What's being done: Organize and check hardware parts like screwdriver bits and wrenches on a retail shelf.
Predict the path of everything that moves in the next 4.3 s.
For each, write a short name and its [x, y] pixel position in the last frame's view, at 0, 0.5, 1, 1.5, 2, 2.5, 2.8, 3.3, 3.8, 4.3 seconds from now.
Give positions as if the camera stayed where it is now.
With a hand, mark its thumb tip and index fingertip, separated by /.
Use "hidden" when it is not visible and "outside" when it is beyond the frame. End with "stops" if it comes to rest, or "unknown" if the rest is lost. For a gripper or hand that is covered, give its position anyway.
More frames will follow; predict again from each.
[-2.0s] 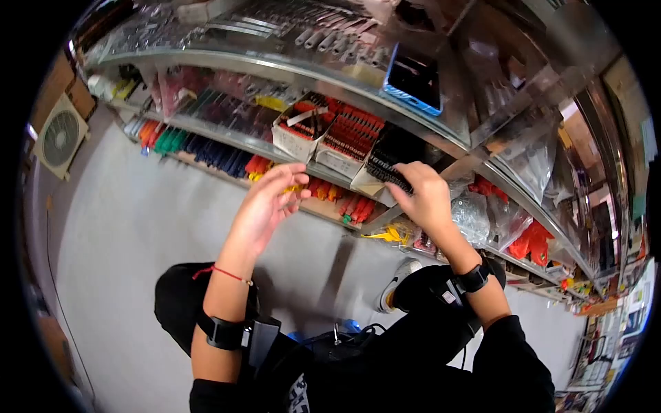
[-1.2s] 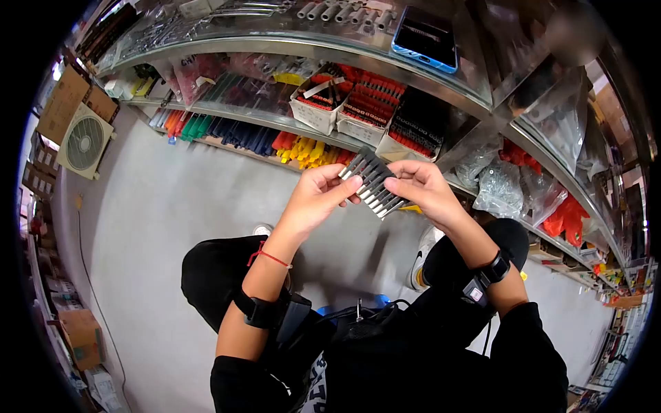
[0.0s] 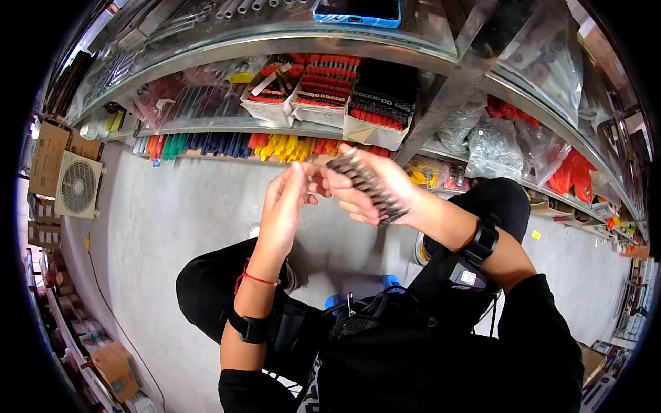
long black strip of screwdriver bits: [367, 187] [350, 184] [371, 111] [366, 109] [365, 110] [369, 110] [369, 112] [371, 113] [371, 115] [379, 118]
left hand: [292, 159]/[327, 172] [333, 183]/[340, 183] [327, 179]/[332, 173] unknown
right hand: [347, 144]/[346, 185] [337, 149]/[341, 162] [376, 122]/[364, 93] [377, 122]/[363, 96] [372, 124]/[364, 101] [372, 119]/[370, 96] [377, 120]/[370, 91] [393, 125]/[387, 111] [395, 129]/[394, 119] [384, 142]/[384, 116]

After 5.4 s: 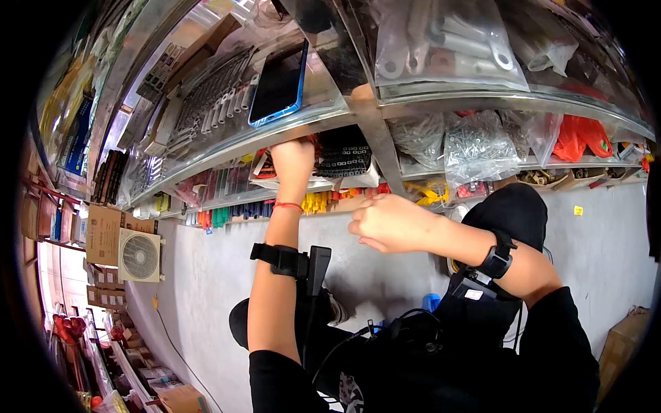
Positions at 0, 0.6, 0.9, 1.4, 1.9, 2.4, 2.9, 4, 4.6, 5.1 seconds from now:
short black bit strip with white tag: hidden [320, 218] [322, 226] [274, 195] hidden hidden hidden hidden hidden hidden
left hand: [303, 136]/[303, 125] [305, 218]/[300, 206] [310, 229]/[312, 211] [278, 202]/[268, 186] [298, 115]/[291, 106] [314, 118]/[313, 110] [323, 123]/[319, 115] [273, 217]/[273, 212] [255, 208]/[249, 195] [278, 186]/[253, 179]
right hand: [368, 241]/[369, 233] [338, 215]/[348, 215] [336, 218]/[346, 220] [329, 233]/[330, 231] [343, 243]/[346, 241] [364, 242]/[365, 237] [373, 255]/[369, 247] [394, 304]/[397, 313] [370, 251]/[371, 244] [352, 212]/[348, 198]

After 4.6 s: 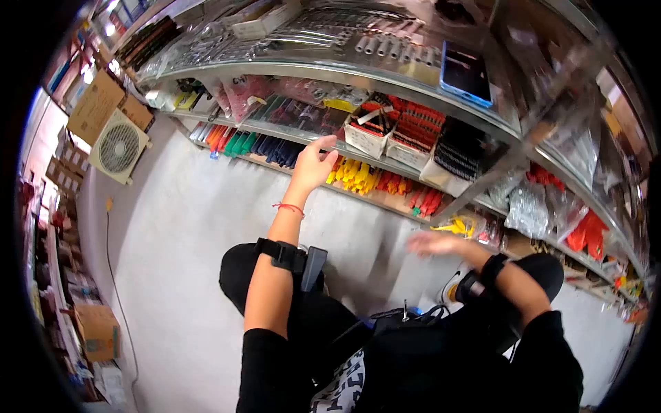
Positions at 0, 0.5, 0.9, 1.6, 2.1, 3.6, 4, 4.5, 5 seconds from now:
left hand: [336, 153]/[333, 138] [372, 147]/[349, 124] [376, 146]/[352, 125] [375, 152]/[353, 129] [375, 147]/[348, 129] [375, 145]/[349, 127] [376, 148]/[351, 124] [338, 117]/[324, 99] [456, 30]/[459, 15]
right hand: [411, 249]/[405, 244] [454, 206]/[445, 193] [432, 198]/[440, 187] [437, 193]/[447, 182] [440, 205]/[452, 181] [446, 204]/[453, 182] [440, 212]/[448, 186] [439, 220]/[446, 189] [440, 213]/[448, 184]

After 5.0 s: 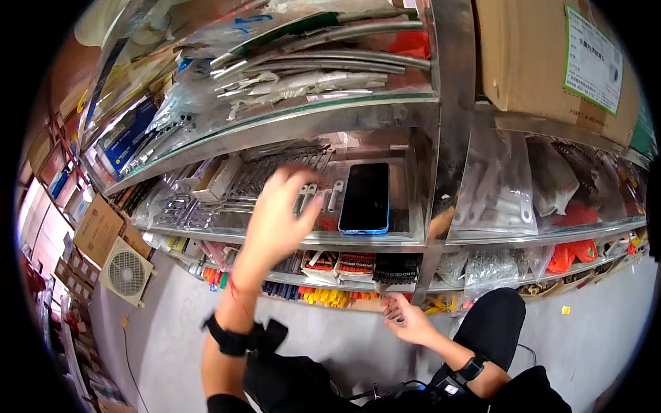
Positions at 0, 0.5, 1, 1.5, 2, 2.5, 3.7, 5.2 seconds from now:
left hand: [316, 200]/[317, 179] [323, 133]/[312, 111] [318, 150]/[308, 131] [314, 156]/[305, 139] [320, 156]/[312, 141] [328, 153]/[321, 140] [342, 327]/[340, 305] [300, 293]/[300, 275]
right hand: [385, 321]/[388, 294] [391, 316]/[392, 296] [388, 324]/[379, 306] [394, 324]/[379, 307] [393, 326]/[378, 310] [392, 324]/[376, 304] [390, 355]/[384, 338] [386, 345]/[390, 345]

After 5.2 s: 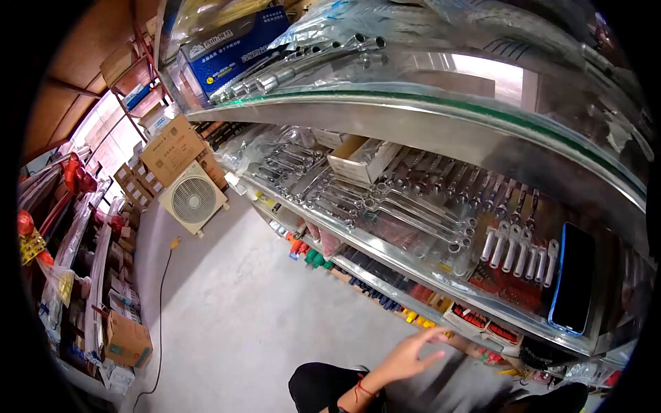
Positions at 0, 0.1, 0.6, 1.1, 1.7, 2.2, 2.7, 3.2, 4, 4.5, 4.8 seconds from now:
left hand: [444, 353]/[450, 327] [437, 349]/[442, 324] [371, 360]/[378, 342] [247, 65]/[246, 66] [287, 73]/[272, 75] [275, 72]/[261, 69] [285, 74]/[262, 69] [432, 177]/[422, 88] [589, 317]/[594, 281] [595, 271]/[590, 231] [601, 271]/[596, 239]
right hand: [454, 389]/[456, 387] [453, 390]/[455, 389] [472, 382]/[466, 378] [477, 391]/[472, 384] [455, 394]/[450, 385] [458, 396]/[453, 387] [458, 395]/[453, 386] [457, 399]/[453, 391] [462, 401]/[458, 393] [466, 401]/[462, 393] [471, 400]/[466, 391]

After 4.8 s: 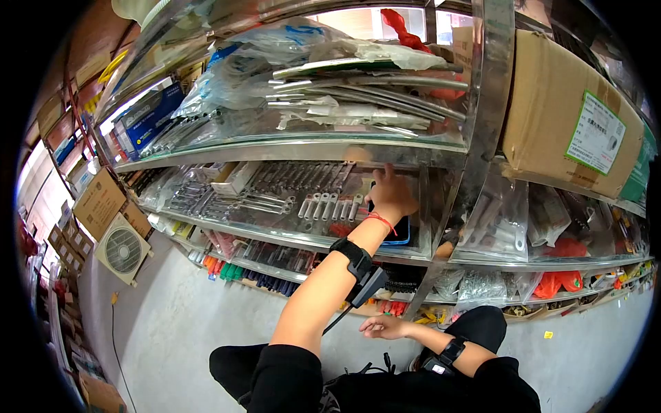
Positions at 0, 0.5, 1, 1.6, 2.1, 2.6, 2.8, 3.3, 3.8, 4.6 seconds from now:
smartphone in blue case: [393, 215] [379, 251] [362, 335] [405, 337] [406, 339] [405, 340] [404, 344] [391, 226] [389, 201] [375, 221]
thin silver L-shaped wrench: hidden hidden hidden hidden hidden [320, 117] [280, 204] [264, 282] [294, 280] [345, 298]
left hand: [414, 201]/[402, 182] [402, 226]/[393, 198] [384, 329]/[367, 284] [397, 216]/[405, 178] [397, 146]/[405, 135] [330, 118]/[336, 116] [241, 183]/[249, 174] [241, 270]/[247, 265] [275, 269]/[281, 266] [333, 288]/[340, 284]
right hand: [365, 335]/[360, 331] [377, 337]/[356, 305] [364, 345]/[348, 323] [412, 316]/[389, 337] [410, 323]/[388, 339] [408, 325]/[389, 342] [417, 326]/[386, 346] [405, 192]/[369, 215] [388, 187]/[387, 193] [357, 330]/[340, 324]

